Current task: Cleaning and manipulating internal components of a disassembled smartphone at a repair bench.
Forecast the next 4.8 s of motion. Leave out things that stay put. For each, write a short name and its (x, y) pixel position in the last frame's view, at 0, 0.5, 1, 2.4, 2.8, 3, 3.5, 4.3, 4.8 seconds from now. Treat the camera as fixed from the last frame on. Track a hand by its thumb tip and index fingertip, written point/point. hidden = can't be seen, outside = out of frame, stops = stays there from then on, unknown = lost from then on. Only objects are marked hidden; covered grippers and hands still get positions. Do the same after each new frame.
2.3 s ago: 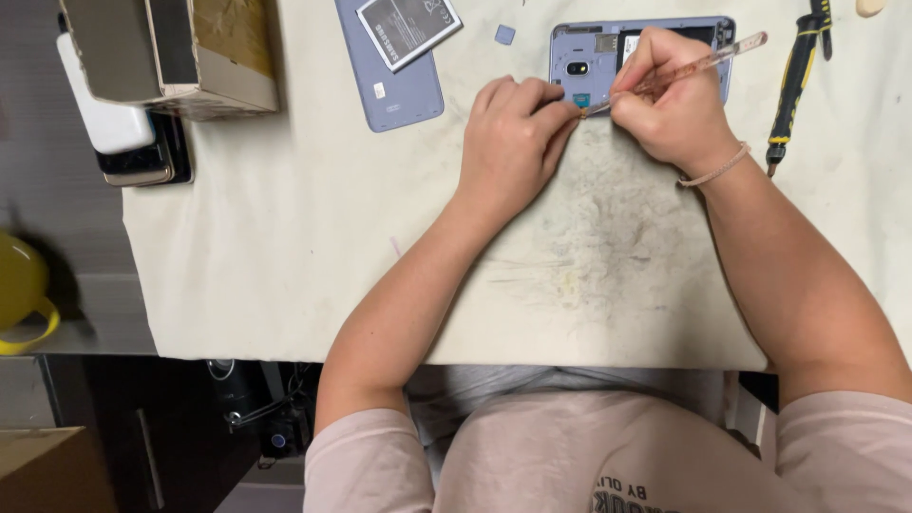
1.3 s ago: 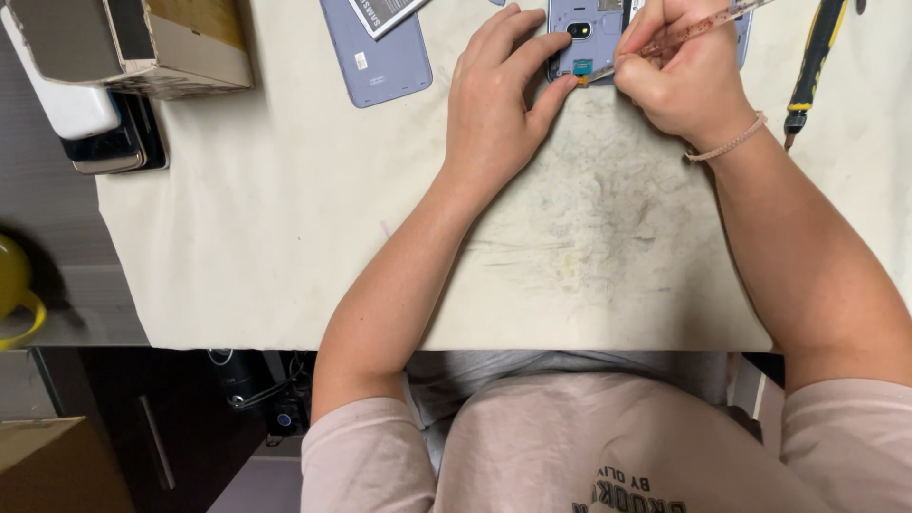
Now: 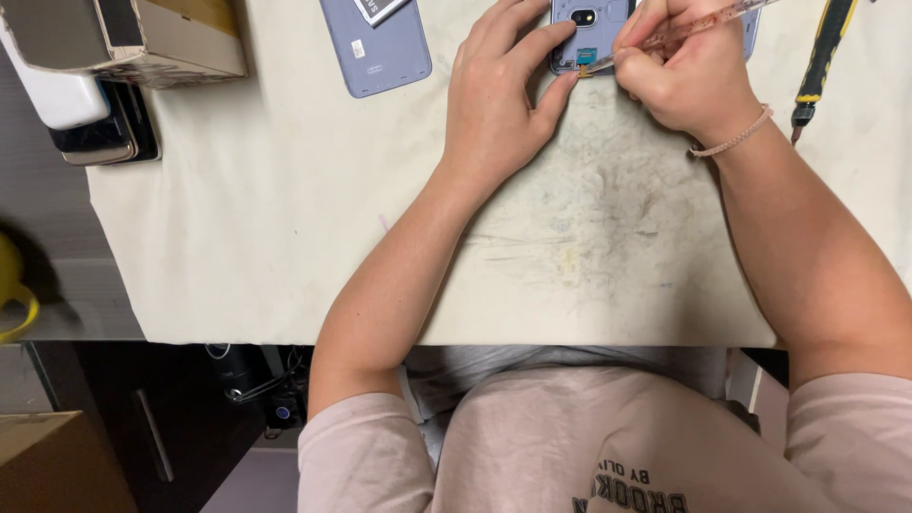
slim metal pry knife: (684, 30) (677, 30) (623, 37) (638, 22) (698, 9) (684, 12) (673, 14) (656, 21) (661, 20)
right hand: (629, 56)/(634, 52) (626, 45)/(630, 45) (606, 27)/(608, 37) (606, 20)/(605, 46) (636, 28)/(622, 40) (624, 29)/(607, 49) (621, 21)/(608, 41) (625, 14)/(608, 39) (629, 16)/(610, 42)

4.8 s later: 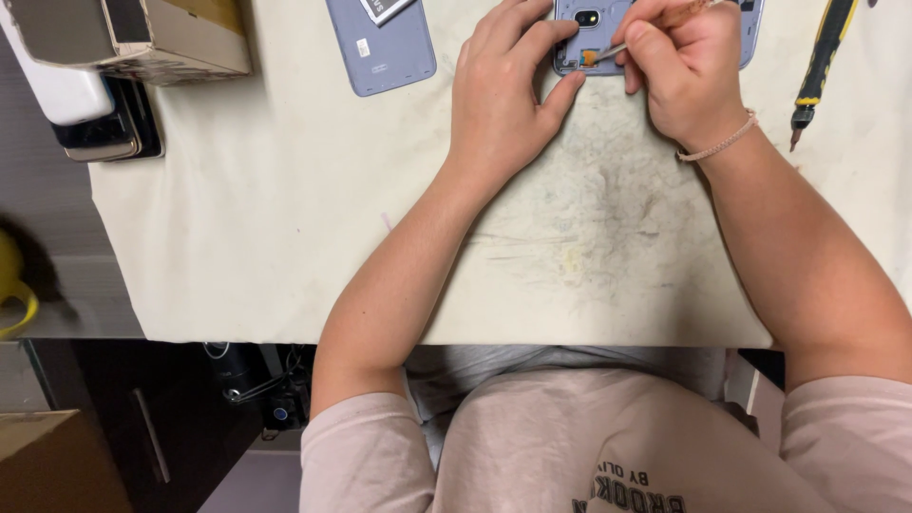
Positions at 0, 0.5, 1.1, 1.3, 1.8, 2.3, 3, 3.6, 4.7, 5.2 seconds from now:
opened lavender smartphone: (656, 26) (659, 17) (657, 20) (655, 19) (657, 19) (657, 19) (658, 19) (656, 19) (658, 117) (650, 105)
slim metal pry knife: (664, 23) outside (671, 23) (670, 5) (677, 3) (681, 1) outside outside hidden hidden
left hand: (578, 75)/(570, 26) (576, 78)/(568, 27) (579, 76)/(569, 26) (576, 77)/(568, 27) (576, 78)/(570, 27) (577, 73)/(588, 54) (575, 77)/(583, 56) (574, 77)/(582, 56) (589, 75)/(583, 79) (647, 229)/(581, 88)
right hand: (633, 19)/(614, 45) (605, 25)/(605, 46) (603, 41)/(596, 72) (617, 24)/(606, 47) (619, 18)/(605, 49) (623, 13)/(606, 42) (620, 15)/(606, 43) (617, 17)/(606, 45) unknown

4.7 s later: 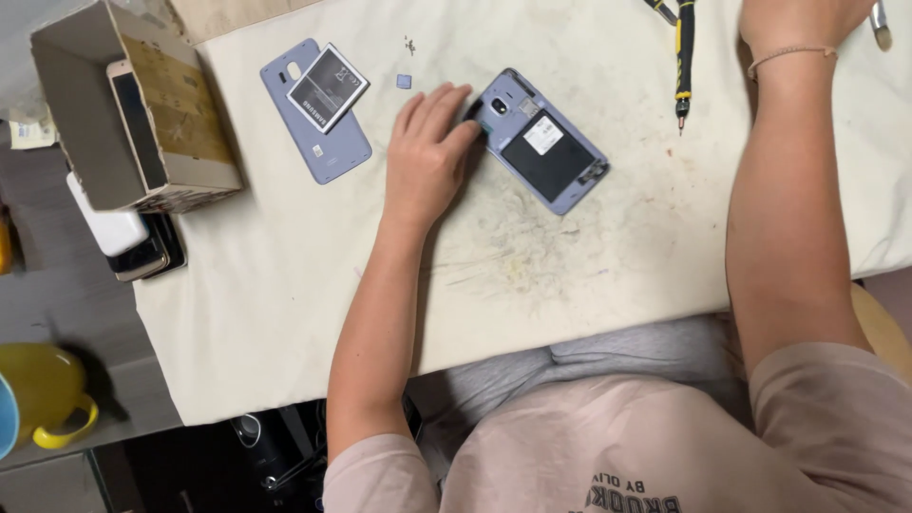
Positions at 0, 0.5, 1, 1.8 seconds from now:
blue double-ended brush: (876, 14) (876, 14) (876, 14) outside
left hand: (477, 126)/(475, 130) (562, 227)/(476, 137) (551, 218)/(486, 122) (550, 215)/(485, 117)

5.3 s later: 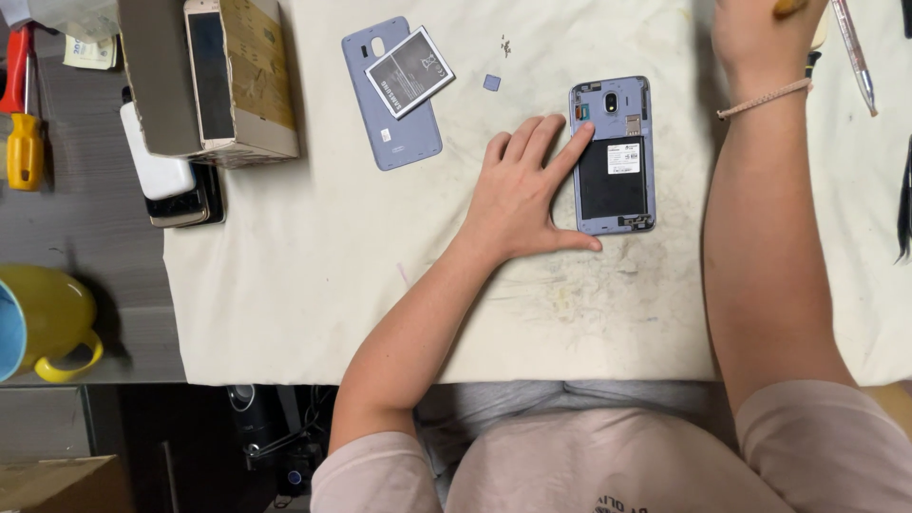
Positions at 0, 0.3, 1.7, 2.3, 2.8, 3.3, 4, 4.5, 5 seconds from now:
blue double-ended brush: hidden (773, 38) (592, 104) (594, 100) (590, 101) (588, 101) (585, 95) (592, 100) hidden
left hand: (606, 250)/(589, 126) (602, 222)/(581, 121) (611, 214)/(573, 120) (611, 215)/(573, 120) (610, 214)/(572, 120) (610, 213)/(572, 120) (609, 213)/(572, 120) (610, 212)/(583, 124) (610, 214)/(568, 133)

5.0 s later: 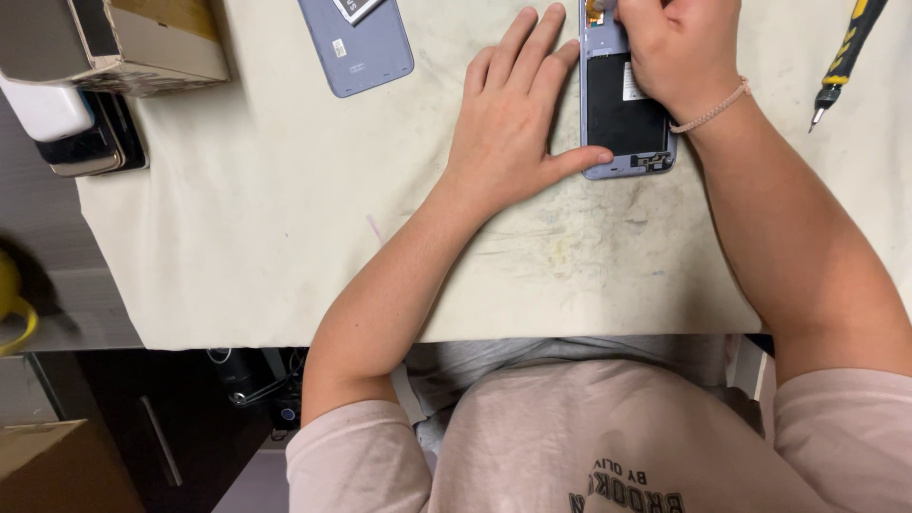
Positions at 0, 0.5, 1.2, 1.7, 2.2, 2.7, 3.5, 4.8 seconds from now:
long black paintbrush: hidden hidden hidden hidden hidden (817, 60) outside outside
left hand: (619, 156)/(573, 49) (618, 157)/(572, 45) (606, 176)/(573, 33) (606, 176)/(577, 32) (595, 180)/(564, 38) (603, 176)/(571, 32) (604, 179)/(568, 33) (601, 187)/(569, 16)

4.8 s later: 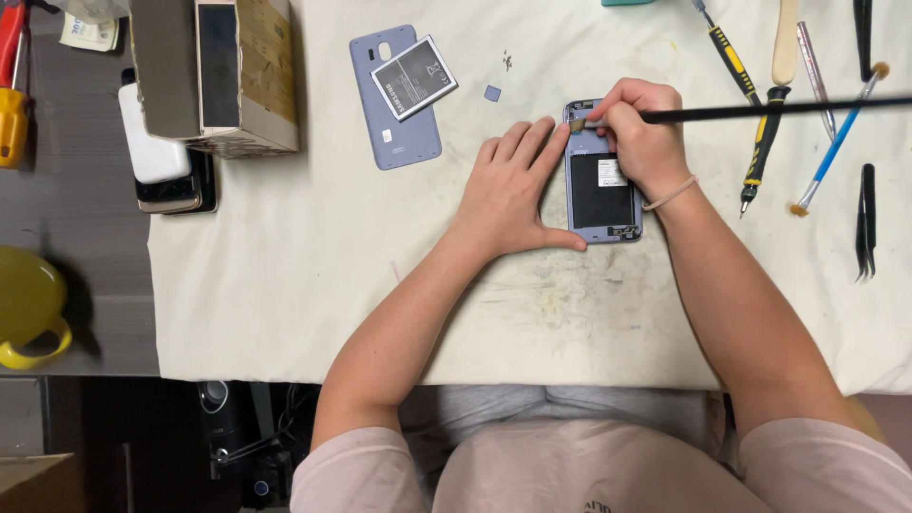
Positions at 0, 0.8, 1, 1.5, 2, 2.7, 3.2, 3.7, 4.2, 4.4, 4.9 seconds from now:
long black paintbrush: (748, 110) (747, 116) (744, 108) (745, 118) (751, 120) (748, 91) (742, 99) (727, 150) (720, 113) (714, 92) (709, 82)
right hand: (612, 115)/(590, 121) (610, 114)/(590, 121) (609, 113)/(589, 119) (608, 115)/(593, 120) (605, 115)/(592, 122) (607, 121)/(592, 130) (609, 120)/(594, 129) (604, 104)/(604, 89) (608, 112)/(603, 111) (611, 121)/(598, 127) (607, 116)/(598, 121)

